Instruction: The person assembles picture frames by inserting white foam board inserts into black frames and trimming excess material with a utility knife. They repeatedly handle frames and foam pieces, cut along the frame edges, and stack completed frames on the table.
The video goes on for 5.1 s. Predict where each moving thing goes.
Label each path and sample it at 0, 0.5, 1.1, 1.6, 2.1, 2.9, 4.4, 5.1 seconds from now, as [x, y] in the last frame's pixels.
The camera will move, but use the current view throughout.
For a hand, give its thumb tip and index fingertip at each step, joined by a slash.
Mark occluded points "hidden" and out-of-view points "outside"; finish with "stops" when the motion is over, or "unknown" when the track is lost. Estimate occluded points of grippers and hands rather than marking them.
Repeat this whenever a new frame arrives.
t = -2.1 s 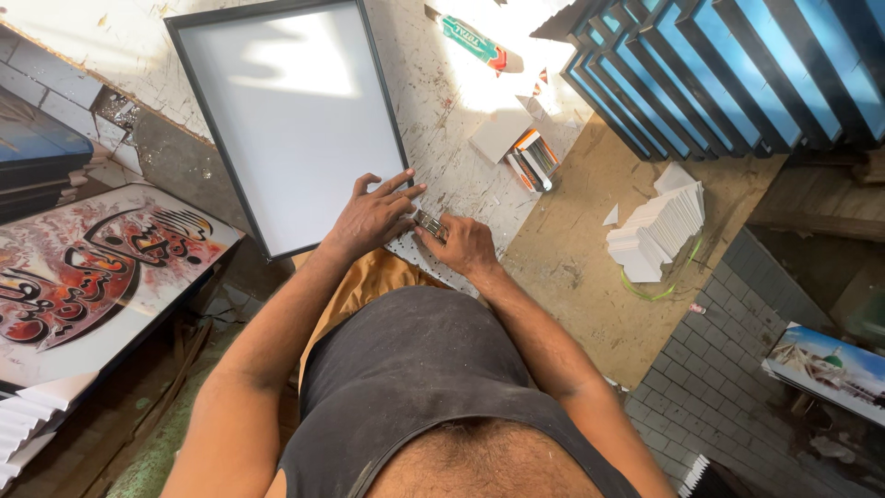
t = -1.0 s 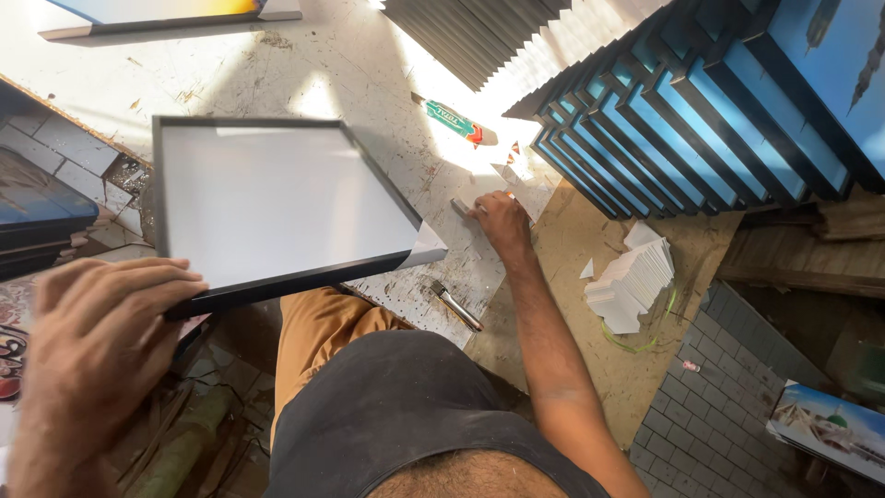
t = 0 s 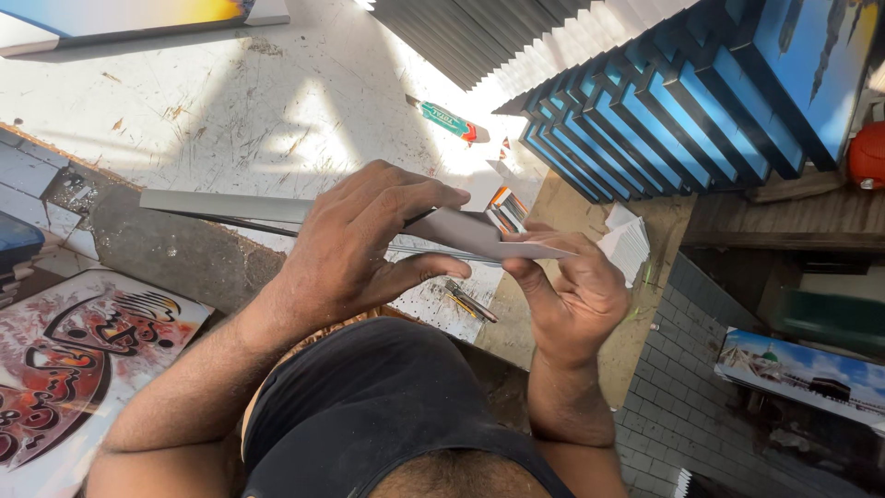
black-framed Kaaba and clock tower picture: [311, 221] [290, 215] [292, 227] [261, 193] [267, 192] [264, 190] [270, 187] [299, 243]
metal stapler: [470, 302] [470, 302] [470, 302] [470, 302] [433, 289] [420, 261] [462, 261] [450, 263]
white card corner protector: hidden hidden hidden [458, 197] [375, 126] [375, 120] [379, 118] [331, 209]
white card corner protector: [477, 238] [433, 223] [443, 292] [414, 217] [396, 249] [396, 251] [393, 246] [454, 217]
left hand: [462, 283]/[448, 197] [430, 266]/[426, 247] [426, 310]/[448, 252] [385, 240]/[398, 200] [392, 265]/[384, 259] [397, 270]/[383, 259] [173, 262]/[186, 271] [260, 288]/[261, 251]
right hand: [514, 262]/[536, 242] [484, 261]/[505, 246] [454, 261]/[446, 282] [465, 238]/[473, 239] [422, 304]/[442, 304] [407, 279]/[426, 289] [436, 258]/[458, 270] [487, 193]/[487, 194]

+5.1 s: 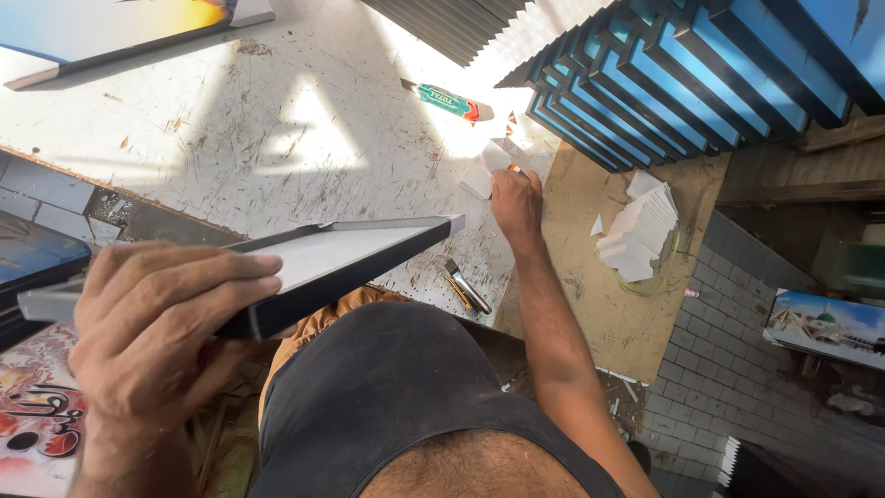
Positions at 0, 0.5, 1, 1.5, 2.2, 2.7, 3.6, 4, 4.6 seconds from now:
black-framed Kaaba and clock tower picture: [297, 266] [242, 225] [255, 231] [227, 233] [184, 209] [257, 175] [279, 164] stops
metal stapler: [466, 286] [466, 286] [466, 286] hidden hidden [437, 261] [417, 247] stops
white card corner protector: [326, 227] hidden hidden hidden hidden [157, 69] hidden hidden [170, 78]
white card corner protector: [455, 224] hidden hidden hidden hidden [335, 73] hidden hidden [341, 53]
white card corner protector: hidden [478, 218] [440, 231] [368, 237] [334, 231] [389, 232] [394, 235] hidden hidden
left hand: [262, 315]/[258, 280] [385, 252]/[366, 186] [384, 249]/[338, 229] [358, 259]/[345, 240] [314, 257]/[312, 202] [377, 256]/[376, 238] [398, 247]/[381, 240] stops
right hand: [495, 176]/[495, 176] [495, 238]/[507, 216] [430, 237]/[449, 217] [406, 261]/[427, 221] [359, 180]/[367, 210] [421, 273]/[446, 257] [411, 256]/[434, 262] stops

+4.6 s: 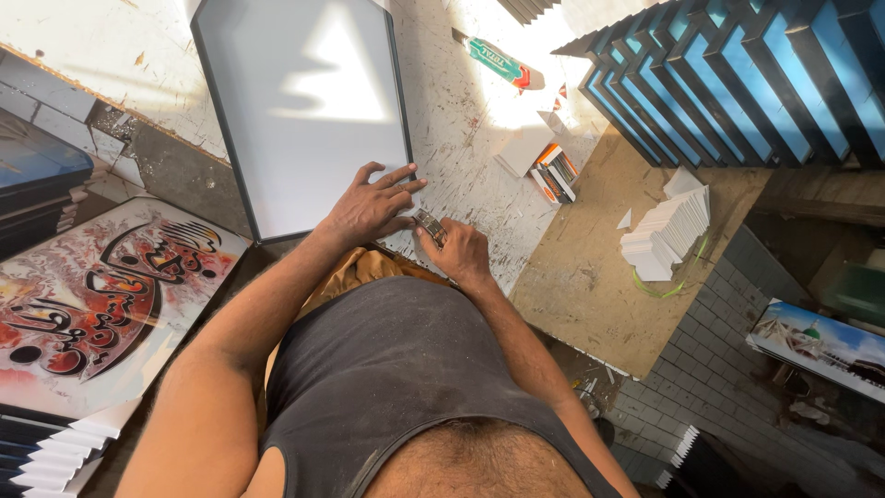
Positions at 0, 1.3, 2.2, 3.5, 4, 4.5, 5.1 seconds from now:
black-framed Kaaba and clock tower picture: [304, 118] [240, 100] [206, 114] [330, 118] [321, 114] [278, 109] [283, 119]
metal stapler: [431, 227] hidden [424, 264] [424, 264] [424, 264] [414, 249] [401, 228]
white card corner protector: [191, 7] outside outside [196, 10] [192, 24] [117, 14] [119, 205]
white card corner protector: [383, 6] hidden hidden hidden hidden hidden [163, 38]
white card corner protector: hidden hidden hidden [436, 136] [438, 159] [404, 177] [402, 170]
left hand: [415, 229]/[400, 216] [225, 167]/[201, 117] [294, 168]/[277, 122] [436, 162]/[448, 145] [435, 167]/[432, 158] [402, 193]/[426, 162] [394, 194]/[394, 174]
right hand: [422, 234]/[442, 243] [341, 216]/[343, 189] [485, 146]/[483, 145] [433, 180]/[449, 172] [437, 180]/[447, 159] [398, 147]/[383, 170] [409, 241]/[421, 238]

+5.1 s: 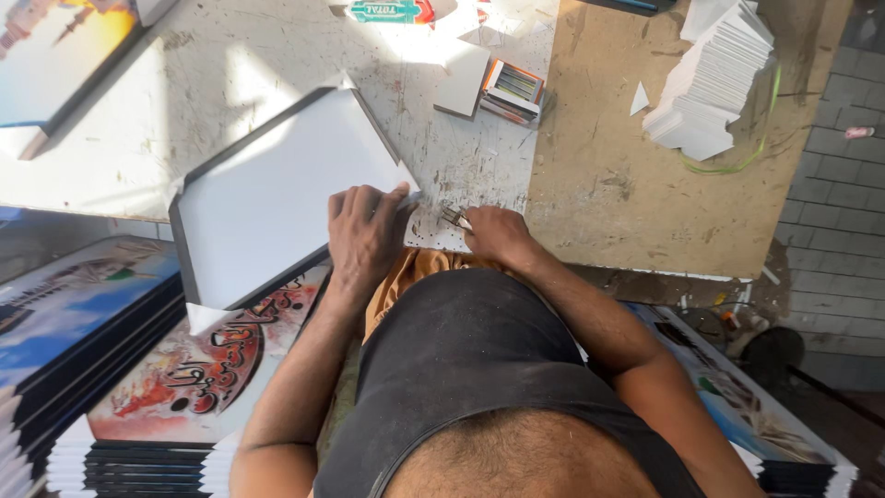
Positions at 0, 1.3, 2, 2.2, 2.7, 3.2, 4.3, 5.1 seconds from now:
black-framed Kaaba and clock tower picture: [288, 194] [310, 214] [302, 211] [305, 204] [258, 222] [361, 133] [136, 38] [114, 16]
metal stapler: [459, 220] [485, 209] [489, 199] [498, 202] [536, 226] stops
white card corner protector: [207, 318] [292, 315] [279, 326] [282, 318] [115, 314] [201, 166] outside hidden
white card corner protector: [174, 187] [192, 223] [173, 234] [178, 221] hidden hidden hidden [46, 126]
white card corner protector: [340, 80] hidden [324, 87] [328, 84] hidden hidden [239, 12] [221, 7]
white card corner protector: [407, 180] [444, 208] [424, 199] [428, 196] [391, 209] [500, 67] outside outside
left hand: [410, 205]/[401, 187] [452, 218]/[439, 214] [428, 242]/[411, 201] [375, 267]/[369, 222] [269, 266]/[263, 248] [220, 210]/[104, 231] [122, 127]/[89, 146] [91, 141]/[81, 132]
right hand: [465, 232]/[477, 222] [462, 223]/[490, 219] [466, 223]/[493, 211] [469, 228]/[494, 208] [448, 187]/[452, 159] [435, 125]/[441, 108] outside [242, 36]/[260, 18]

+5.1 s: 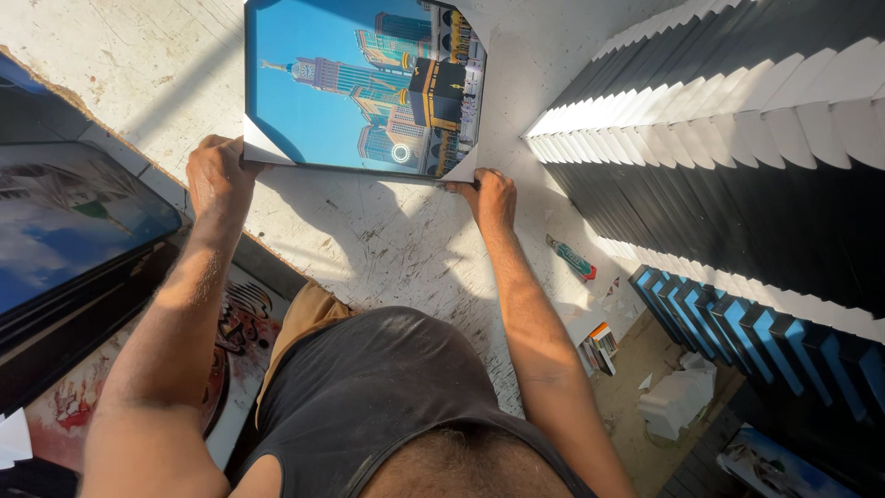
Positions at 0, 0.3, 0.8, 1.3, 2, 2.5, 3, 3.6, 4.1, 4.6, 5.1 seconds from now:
black-framed Kaaba and clock tower picture: [365, 86] [368, 73] [365, 57] stops
left hand: [265, 160]/[263, 147] [268, 150]/[258, 136] [332, 235]/[295, 196] [490, 391]/[483, 345] [519, 434]/[520, 389] [512, 418]/[506, 379] [667, 487]/[654, 433] outside outside outside outside
right hand: [449, 186]/[471, 187] [450, 180]/[471, 176] [426, 307]/[446, 276] [654, 433]/[664, 425] outside outside outside [586, 430]/[606, 415] [574, 378]/[576, 383] outside outside

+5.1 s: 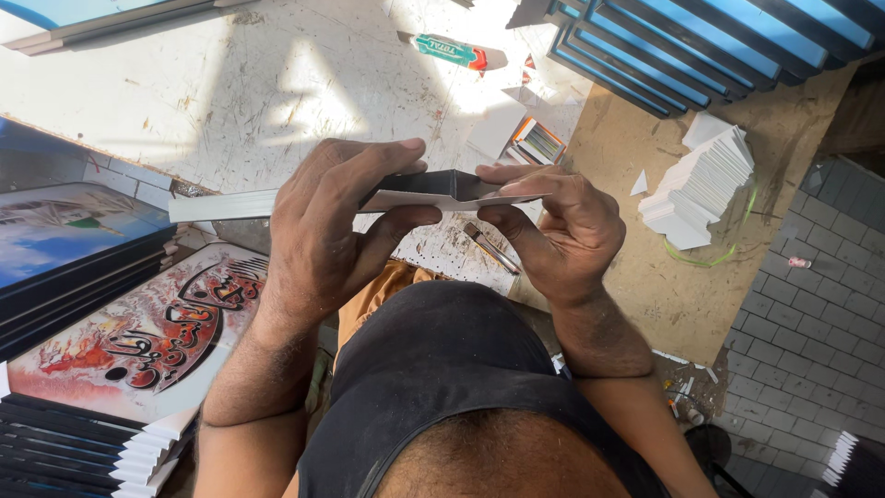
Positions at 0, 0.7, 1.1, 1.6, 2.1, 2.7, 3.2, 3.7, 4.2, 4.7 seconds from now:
metal stapler: [491, 248] [491, 248] [491, 248] [491, 248] [478, 234] [478, 239] [471, 238] [471, 239] [518, 252] [518, 252]
black-framed green-domed mosque picture: [332, 198] [340, 209] [344, 204] [373, 152] [322, 150] [321, 172] [322, 173] [324, 170] [328, 161] [359, 216]
white card corner protector: [449, 202] [440, 221] [455, 237] [345, 149] [437, 212] [449, 224] [447, 229] [449, 227] [446, 219] [505, 160]
left hand: [441, 222]/[410, 152] [437, 243]/[415, 223] [457, 256]/[446, 190] [339, 167]/[322, 135] [440, 222]/[433, 215] [453, 239]/[440, 231] [454, 239]/[444, 233] [451, 244]/[443, 230] [328, 275]/[334, 276] [276, 305]/[279, 281]
right hand: [484, 213]/[509, 187] [467, 252]/[492, 202] [454, 198]/[448, 232] [500, 157]/[496, 160] [474, 244]/[498, 243] [471, 246]/[494, 245] [461, 249]/[488, 247] [466, 247]/[487, 245] [495, 181]/[523, 176] [529, 131]/[533, 135]

